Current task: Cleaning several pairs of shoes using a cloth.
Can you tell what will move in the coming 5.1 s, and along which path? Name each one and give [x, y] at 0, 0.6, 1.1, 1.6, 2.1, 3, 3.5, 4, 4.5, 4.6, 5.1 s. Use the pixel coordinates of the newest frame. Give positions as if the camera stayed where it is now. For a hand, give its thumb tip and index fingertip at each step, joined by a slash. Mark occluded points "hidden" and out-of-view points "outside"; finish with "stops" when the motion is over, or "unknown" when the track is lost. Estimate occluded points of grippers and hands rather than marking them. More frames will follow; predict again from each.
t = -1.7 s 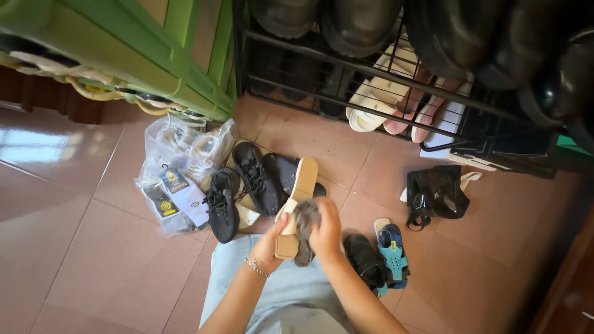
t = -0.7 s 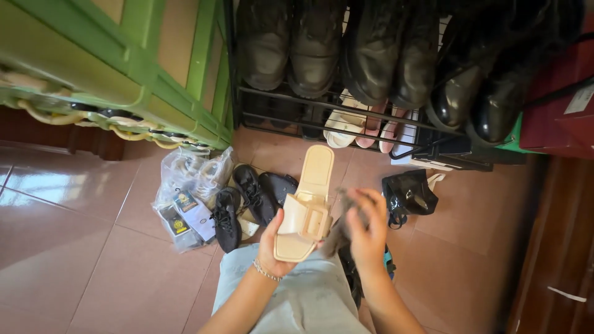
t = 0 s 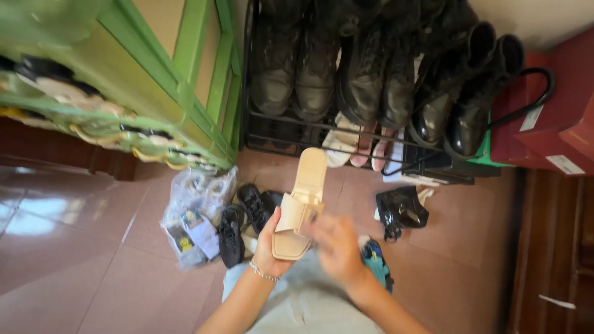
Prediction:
grey-brown cloth: [313, 221] [322, 207] [322, 212] [344, 198] [320, 202] [329, 232] [319, 255] [324, 199] [314, 161] [315, 160] [322, 172]
beige buckle slide sandal: [301, 204] [313, 218] [310, 251] [304, 234] [296, 191] [308, 206] [296, 202] [325, 171] [328, 146] [329, 146] [322, 136]
left hand: [278, 211]/[305, 210] [292, 223]/[314, 219] [290, 231]/[316, 229] [286, 230]/[314, 225] [286, 204]/[313, 203] [308, 220]/[300, 199] [289, 214]/[290, 203] [285, 232]/[279, 222] [291, 207]/[288, 199] [294, 205]/[292, 197] [302, 204]/[299, 199]
right hand: [323, 238]/[309, 223] [324, 213]/[324, 195] [322, 209]/[316, 192] [353, 191]/[350, 180] [298, 230]/[298, 209] [337, 216]/[330, 208] [320, 241]/[314, 234] [328, 193]/[328, 185] [329, 148]/[325, 146] [330, 149]/[326, 147] [328, 168]/[329, 165]

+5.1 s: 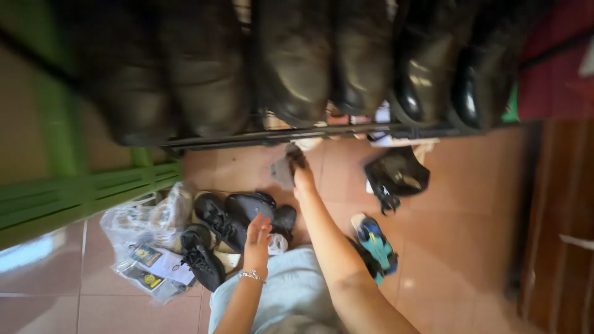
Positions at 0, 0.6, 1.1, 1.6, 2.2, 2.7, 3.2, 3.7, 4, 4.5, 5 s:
grey-brown cloth: [286, 167] [373, 257] [349, 251] [356, 242] [360, 246] [328, 255] [285, 236] [210, 252] [234, 272] outside outside
beige buckle slide sandal: [361, 227] [361, 227] [361, 227] [361, 227] [365, 224] [321, 229] [275, 277] [236, 308] [221, 279] [201, 258] [206, 271]
blue child's sandal: [375, 242] [368, 241] [353, 205] stops
blue child's sandal: hidden [392, 258] [392, 258] [394, 250] [374, 262] [374, 262] [374, 262] hidden hidden hidden hidden
black velcro-strap shoe: [365, 260] [365, 260] [337, 243] [336, 235] stops
left hand: [264, 226]/[262, 216] [317, 246]/[319, 241] [309, 245]/[312, 243] [304, 246]/[307, 243] [316, 249]/[320, 246] [308, 250]/[316, 249] [262, 261]/[283, 264] [211, 292]/[252, 293] [186, 292]/[236, 282] [196, 278]/[227, 262] [170, 281]/[206, 264]
right hand: [293, 161]/[294, 155] [367, 260]/[391, 261] [351, 247]/[372, 245] [367, 243]/[376, 236] [376, 233]/[379, 230] [338, 248]/[333, 236] [285, 246]/[280, 225] [214, 298]/[200, 293] [232, 270]/[225, 255] outside [229, 333]/[229, 330]

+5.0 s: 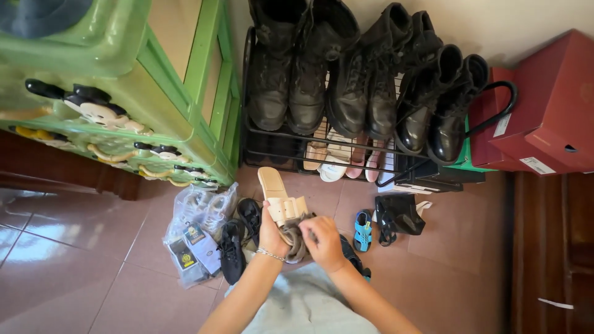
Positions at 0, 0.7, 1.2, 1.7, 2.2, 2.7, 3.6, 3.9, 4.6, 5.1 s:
grey-brown cloth: [295, 236] [322, 222] [318, 222] [316, 224] [319, 238] [315, 215] [304, 180] [302, 177] [255, 224] [278, 234]
beige buckle slide sandal: [282, 209] [305, 198] [311, 217] [292, 208] [312, 190] [312, 175] [303, 154] [306, 142] stops
black lace-up sneaker: [251, 219] [251, 219] [251, 219] [251, 219] [251, 219] [251, 219] [251, 219] [251, 219] [259, 222] [277, 239]
left hand: [265, 204]/[288, 200] [276, 202]/[292, 200] [296, 213]/[302, 208] [280, 211]/[287, 210] [299, 205]/[297, 201] [307, 195]/[299, 191] [298, 199]/[290, 192] [286, 230]/[282, 225] [254, 255]/[251, 250] [264, 240]/[278, 237]
right hand: [306, 229]/[306, 227] [314, 225]/[323, 208] [324, 208]/[330, 191] [322, 211]/[316, 211] [315, 232]/[317, 223] [315, 208]/[315, 200] [304, 166]/[304, 166] [305, 165]/[306, 164] [256, 225]/[256, 212] [275, 230]/[280, 218]

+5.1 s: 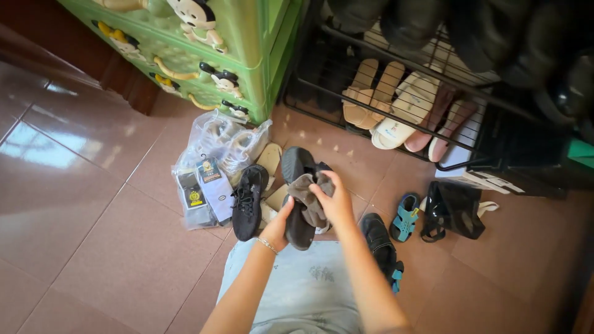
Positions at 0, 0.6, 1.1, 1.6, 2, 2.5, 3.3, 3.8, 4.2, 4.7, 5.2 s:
grey-brown cloth: [310, 197] [344, 204] [412, 175] [445, 144] [400, 139] [371, 122] [352, 217] [393, 239] [374, 177] [367, 95] [367, 116]
black lace-up sneaker: [299, 199] [330, 202] [348, 195] [398, 208] [356, 207] [334, 201] [329, 162] [360, 179] [358, 139] [351, 84] [349, 80]
left hand: [289, 199]/[305, 199] [318, 198]/[335, 197] [343, 196]/[348, 198] [395, 212]/[386, 192] [366, 209]/[356, 189] [335, 222]/[330, 187] [322, 169]/[349, 175] [352, 186]/[364, 184] [342, 209]/[337, 191] [319, 177]/[318, 166] [323, 151]/[324, 142]
right hand: [308, 191]/[316, 179] [345, 213]/[350, 204] [388, 196]/[399, 184] [432, 165]/[434, 151] [393, 173]/[401, 156] [375, 133]/[378, 125] [357, 243]/[356, 227] [378, 232]/[364, 226] [361, 169]/[358, 166] [355, 82]/[360, 82] [361, 119]/[375, 119]

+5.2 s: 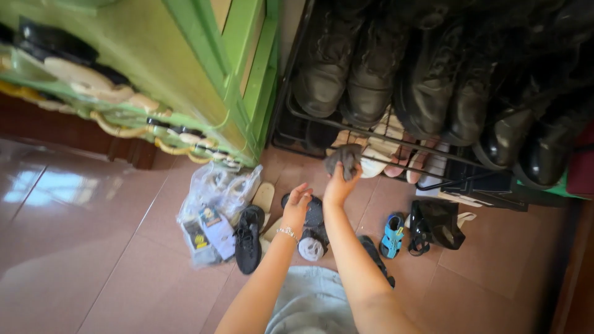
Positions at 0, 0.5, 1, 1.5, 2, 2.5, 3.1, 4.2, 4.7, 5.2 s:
grey-brown cloth: [343, 161] [247, 218] [255, 216] [300, 242] [380, 216] [411, 235] [407, 266] [430, 271] [395, 271] [374, 250]
black lace-up sneaker: [249, 238] [249, 238] [252, 232] [288, 245] [343, 267] [383, 276] [372, 239] [382, 241] [359, 236] [370, 213]
left hand: [307, 197]/[307, 186] [254, 232]/[254, 230] [250, 239]/[244, 236] [287, 240]/[276, 217] [349, 242]/[343, 218] [370, 233]/[365, 216] [349, 207]/[348, 198] [358, 224]/[377, 225] [345, 220]/[361, 222] [349, 215]/[358, 220]
right hand: [337, 164]/[350, 161] [254, 230]/[253, 217] [265, 223]/[256, 216] [306, 245]/[299, 236] [363, 226]/[370, 217] [402, 247]/[402, 236] [395, 283]/[401, 265] [416, 272]/[431, 264] [391, 272]/[392, 264] [375, 282]/[376, 263]

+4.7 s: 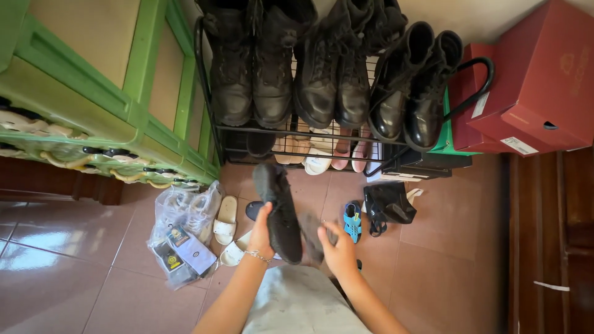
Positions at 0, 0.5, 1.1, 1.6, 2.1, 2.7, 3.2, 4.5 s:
grey-brown cloth: [316, 236] [288, 220] [323, 231] [314, 222] [331, 210] [355, 220] [318, 221] [312, 231]
black lace-up sneaker: [279, 212] [293, 194] [286, 212] [306, 229] [307, 231] [311, 240] [296, 232] [268, 218]
left hand: [269, 203]/[288, 204] [280, 200]/[290, 203] [278, 198]/[283, 204] [314, 230]/[300, 218] [316, 241]/[299, 218] [305, 245]/[312, 225] [290, 215]/[291, 211] [259, 216]/[273, 212]
right hand: [311, 236]/[313, 231] [291, 245]/[291, 230] [316, 249]/[320, 236] [314, 224]/[314, 213] [333, 191]/[333, 183] [354, 206]/[338, 193] [329, 218]/[329, 210] [305, 250]/[304, 238]

